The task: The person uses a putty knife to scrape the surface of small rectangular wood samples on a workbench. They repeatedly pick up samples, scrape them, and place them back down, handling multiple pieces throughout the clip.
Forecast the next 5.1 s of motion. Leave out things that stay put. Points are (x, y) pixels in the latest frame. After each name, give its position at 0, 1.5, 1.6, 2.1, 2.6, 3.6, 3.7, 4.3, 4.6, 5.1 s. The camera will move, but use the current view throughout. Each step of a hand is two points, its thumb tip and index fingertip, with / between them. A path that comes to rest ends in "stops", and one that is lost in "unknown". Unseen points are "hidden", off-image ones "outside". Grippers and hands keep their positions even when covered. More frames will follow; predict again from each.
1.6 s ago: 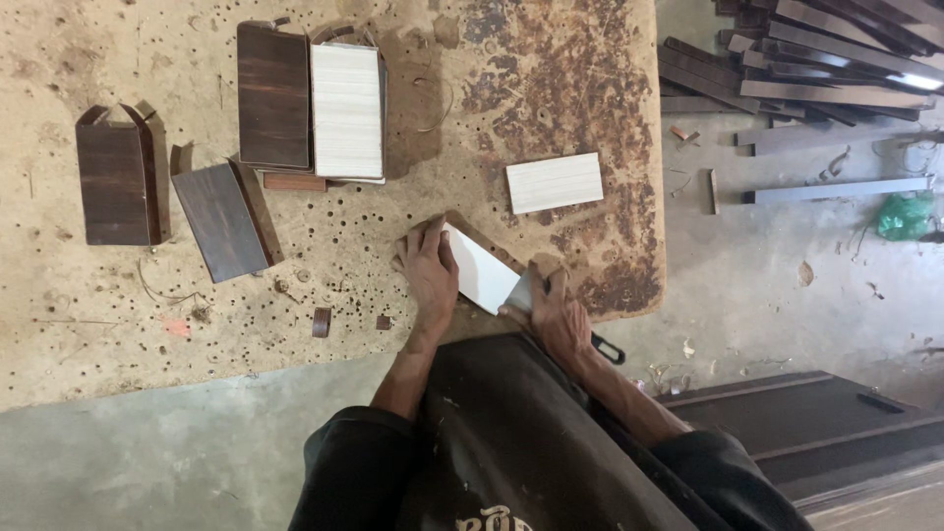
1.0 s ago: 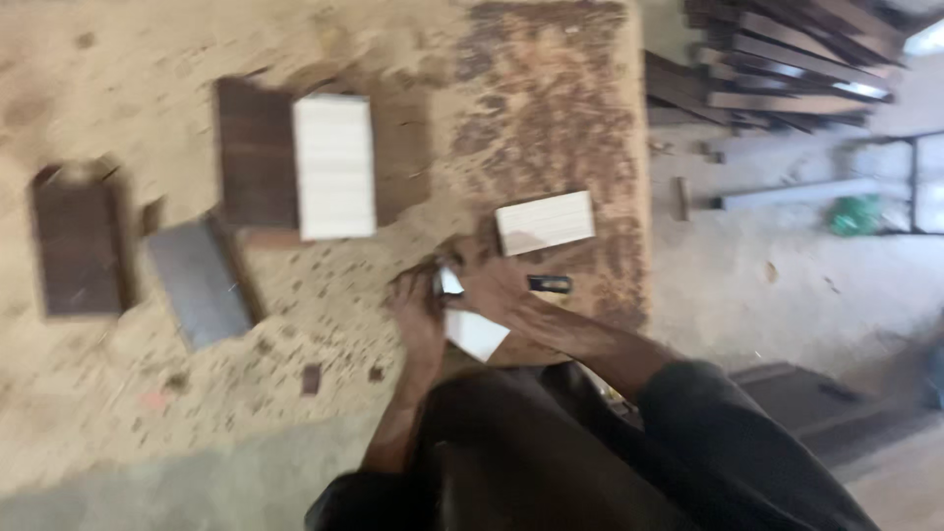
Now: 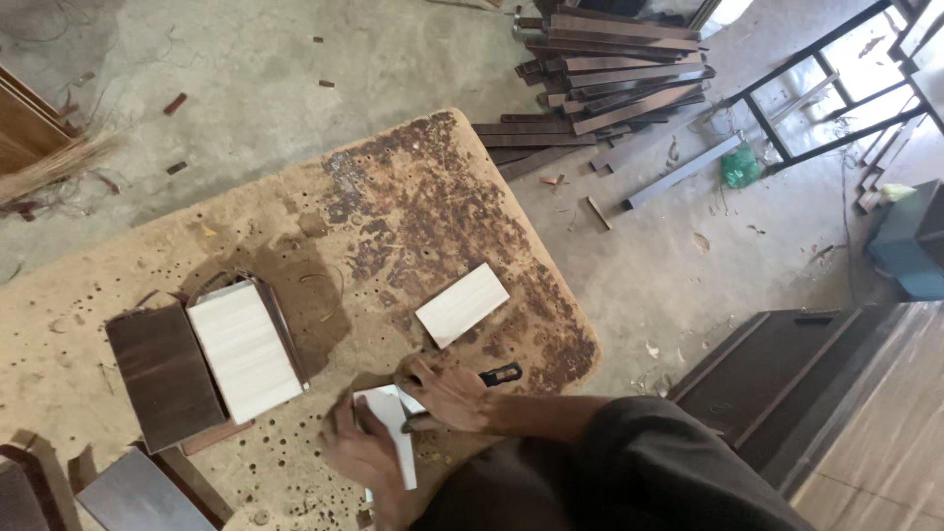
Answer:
putty knife with black handle: (457, 388) (423, 397) (440, 399) (440, 400) (501, 428) (468, 388) (456, 371) (475, 339) (527, 411) (481, 230)
white rectangular wood sample: (389, 435) (383, 434) (396, 436) (388, 443) (415, 415) (420, 402) (426, 405) (419, 387) (429, 394) (380, 384)
left hand: (355, 398)/(346, 390) (380, 395)/(376, 378) (386, 394)/(380, 386) (361, 396)/(351, 391) (381, 369)/(375, 354) (382, 366)/(383, 345) (383, 367)/(385, 348) (394, 386)/(362, 368) (411, 386)/(389, 375) (426, 427)/(389, 395)
right hand: (405, 437)/(393, 376) (382, 446)/(360, 382) (385, 456)/(370, 395) (407, 465)/(377, 409) (451, 452)/(451, 404) (407, 407)/(412, 357) (401, 399)/(393, 347) (457, 363)/(455, 317) (483, 418)/(455, 378) (494, 265)/(488, 254)

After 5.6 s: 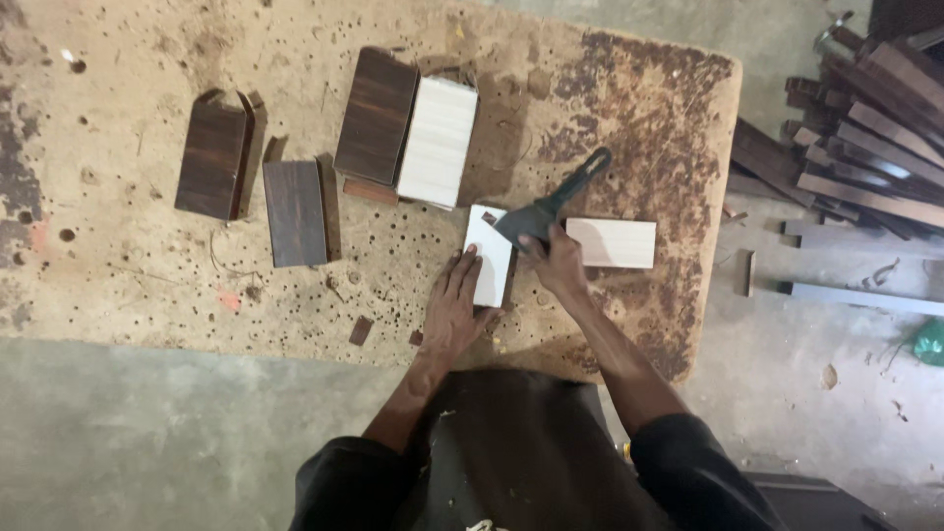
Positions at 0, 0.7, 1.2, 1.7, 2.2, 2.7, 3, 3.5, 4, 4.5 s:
putty knife with black handle: (552, 202) (578, 287) (611, 390) (579, 402) (578, 381) (573, 360) (559, 353) (539, 346) (595, 413) (631, 399)
white rectangular wood sample: (487, 257) (485, 254) (516, 300) (477, 315) (465, 324) (468, 332) (467, 337) (467, 341) (467, 329) (476, 321)
left hand: (504, 311)/(478, 255) (448, 298)/(504, 272) (553, 348)/(547, 259) (527, 346)/(504, 268) (508, 348)/(487, 288) (513, 352)/(488, 294) (512, 359)/(490, 302) (513, 363)/(487, 306) (545, 382)/(539, 337) (483, 331)/(464, 292)
right hand: (515, 229)/(530, 215) (615, 310)/(621, 294) (626, 351)/(623, 329) (567, 394)/(565, 364) (583, 412)/(584, 369) (589, 369)/(582, 352) (567, 365)/(566, 348) (547, 351)/(549, 353) (608, 386)/(580, 400) (676, 340)/(577, 354)

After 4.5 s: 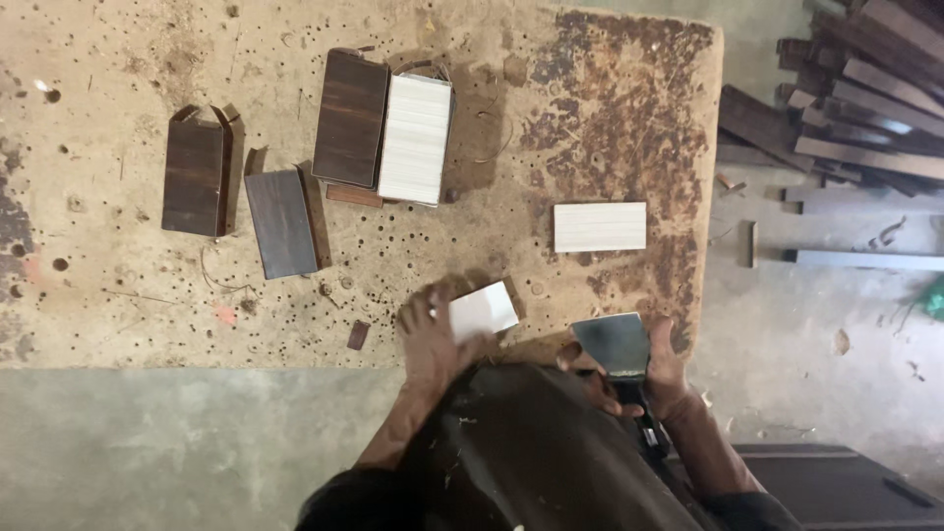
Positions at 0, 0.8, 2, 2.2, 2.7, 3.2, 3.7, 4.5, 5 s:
putty knife with black handle: (628, 381) (618, 337) (562, 338) (566, 348) (587, 354) (556, 313) (555, 295) (553, 326) (528, 229)
white rectangular wood sample: (472, 314) (473, 296) (483, 300) (483, 300) (499, 298) (492, 300) (495, 301) (487, 314) (481, 316)
left hand: (481, 324)/(459, 287) (465, 272)/(441, 259) (468, 253)/(466, 241) (467, 255)/(465, 244) (467, 261)/(464, 248) (465, 270)/(465, 250) (469, 271)/(468, 253) (480, 277)/(476, 260) (480, 279)/(454, 247)
right hand: (668, 318)/(571, 340) (607, 318)/(604, 296) (505, 331)/(536, 281) (508, 343)/(541, 290) (533, 341)/(571, 295) (498, 310)/(524, 262) (498, 304)/(510, 250) (494, 333)/(507, 278) (496, 288)/(480, 250)

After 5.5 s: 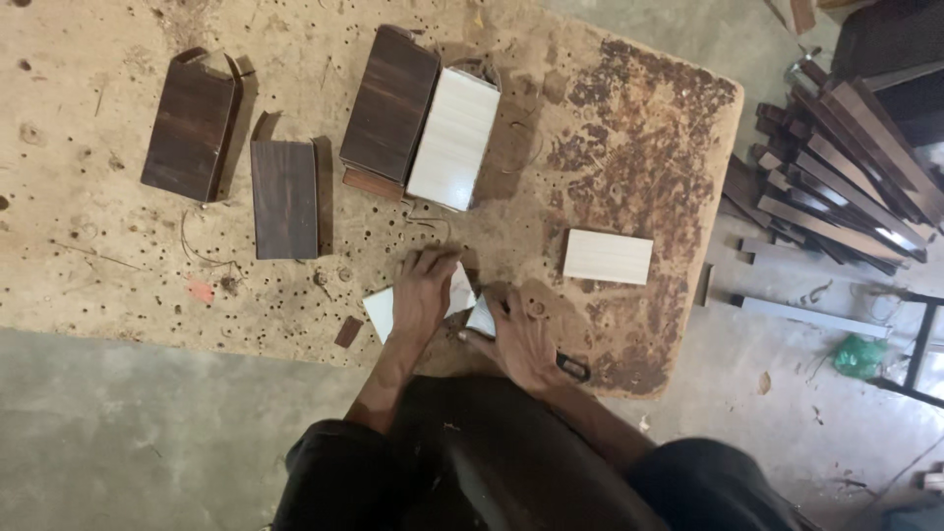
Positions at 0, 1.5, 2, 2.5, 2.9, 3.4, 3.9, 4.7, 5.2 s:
putty knife with black handle: (527, 341) (525, 343) (550, 362) (532, 283) (567, 328) (547, 358) (631, 335) (590, 364) (652, 281)
white rectangular wood sample: (419, 302) (444, 321) (476, 304) (475, 304) (468, 296) (498, 344) (443, 319) (516, 326) (615, 236)
left hand: (451, 266)/(458, 253) (427, 295)/(398, 274) (474, 260)/(472, 241) (464, 260)/(468, 248) (461, 294)/(502, 272) (502, 390)/(516, 320) (390, 278)/(448, 268) (454, 278)/(462, 262) (381, 168)/(371, 142)
right hand: (464, 336)/(487, 287) (473, 358)/(484, 303) (490, 356)/(521, 304) (473, 293)/(480, 229) (531, 308)/(562, 267) (532, 333)/(527, 302) (641, 316)/(644, 301) (551, 347)/(556, 309) (620, 279)/(624, 227)

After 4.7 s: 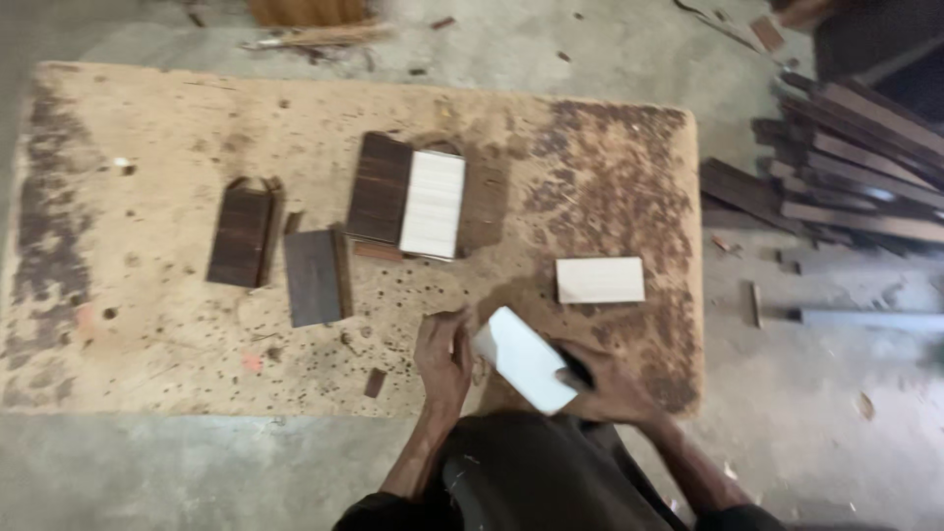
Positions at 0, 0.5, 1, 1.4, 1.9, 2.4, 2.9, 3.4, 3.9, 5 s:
putty knife with black handle: (605, 386) (652, 298) (551, 373) (577, 360) (565, 373) (560, 373) (565, 368) (592, 366) (591, 364) (581, 358)
white rectangular wood sample: (524, 358) (601, 264) (610, 272) stops
cream wood-grain sample: (432, 204) (432, 204) (432, 191) (311, 232) (308, 245) stops
dark brown wood sample: (379, 189) (379, 189) (379, 189) (379, 189) (377, 182) (293, 206) (298, 194) stops
medium brown wood sample: hidden hidden hidden hidden hidden (382, 188) (382, 188) (383, 188) (361, 223) (331, 292)
reddish brown wood sample: (378, 251) (378, 251) (378, 251) (378, 251) (378, 251) (378, 251) (375, 259) (371, 267) (368, 276) (384, 299)
left hand: (457, 321)/(462, 306) (383, 241)/(372, 221) (454, 221)/(410, 202) (340, 240)/(295, 238) (403, 219)/(351, 170) (362, 212)/(304, 183) (444, 211)/(389, 178) (412, 209)/(350, 172) (360, 225)/(339, 204) (368, 318)/(306, 281)
right hand: (562, 375)/(564, 339) (623, 302)/(612, 253) (530, 372)/(530, 331) (552, 354)/(558, 318) (543, 370)/(546, 330) (544, 380)/(539, 333) (542, 368)/(542, 331) (577, 347)/(572, 326) (576, 361)/(570, 350) (573, 378)/(570, 352)

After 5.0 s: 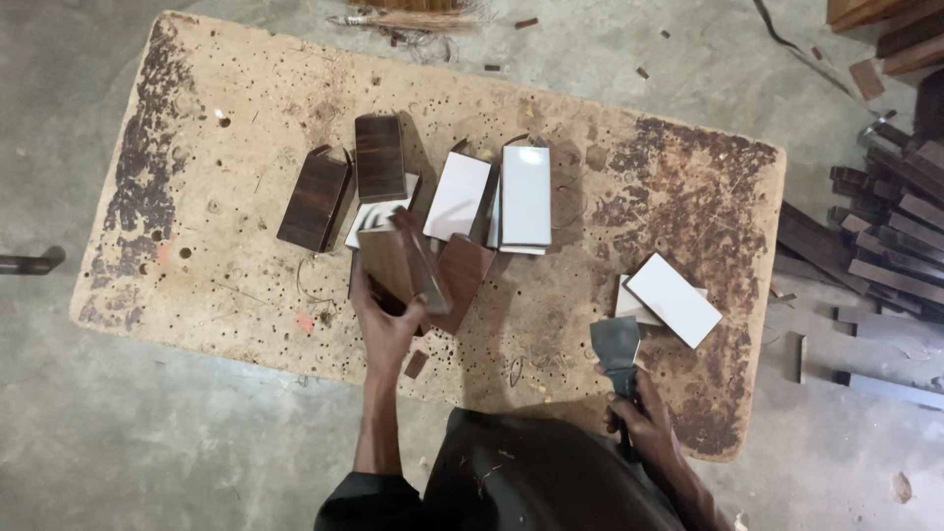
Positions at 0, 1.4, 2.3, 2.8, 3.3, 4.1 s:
putty knife with black handle: (622, 381) (619, 398) (697, 387) (615, 386) (570, 356) (655, 444)
medium brown wood sample: (395, 270) (536, 383) (537, 375) (521, 369) (519, 372) (562, 327)
pale beige wood-grain sample: (420, 265) (475, 296) stops
left hand: (422, 302)/(369, 255) (552, 372)/(546, 364) (565, 380)/(560, 351) (534, 364)/(529, 353) (536, 369)/(533, 358) (539, 392)/(534, 344)
right hand: (611, 399)/(611, 373) (630, 417)/(631, 400) (701, 408)/(703, 389) (633, 406)/(631, 393) (604, 353)/(591, 353) (654, 449)/(646, 416)

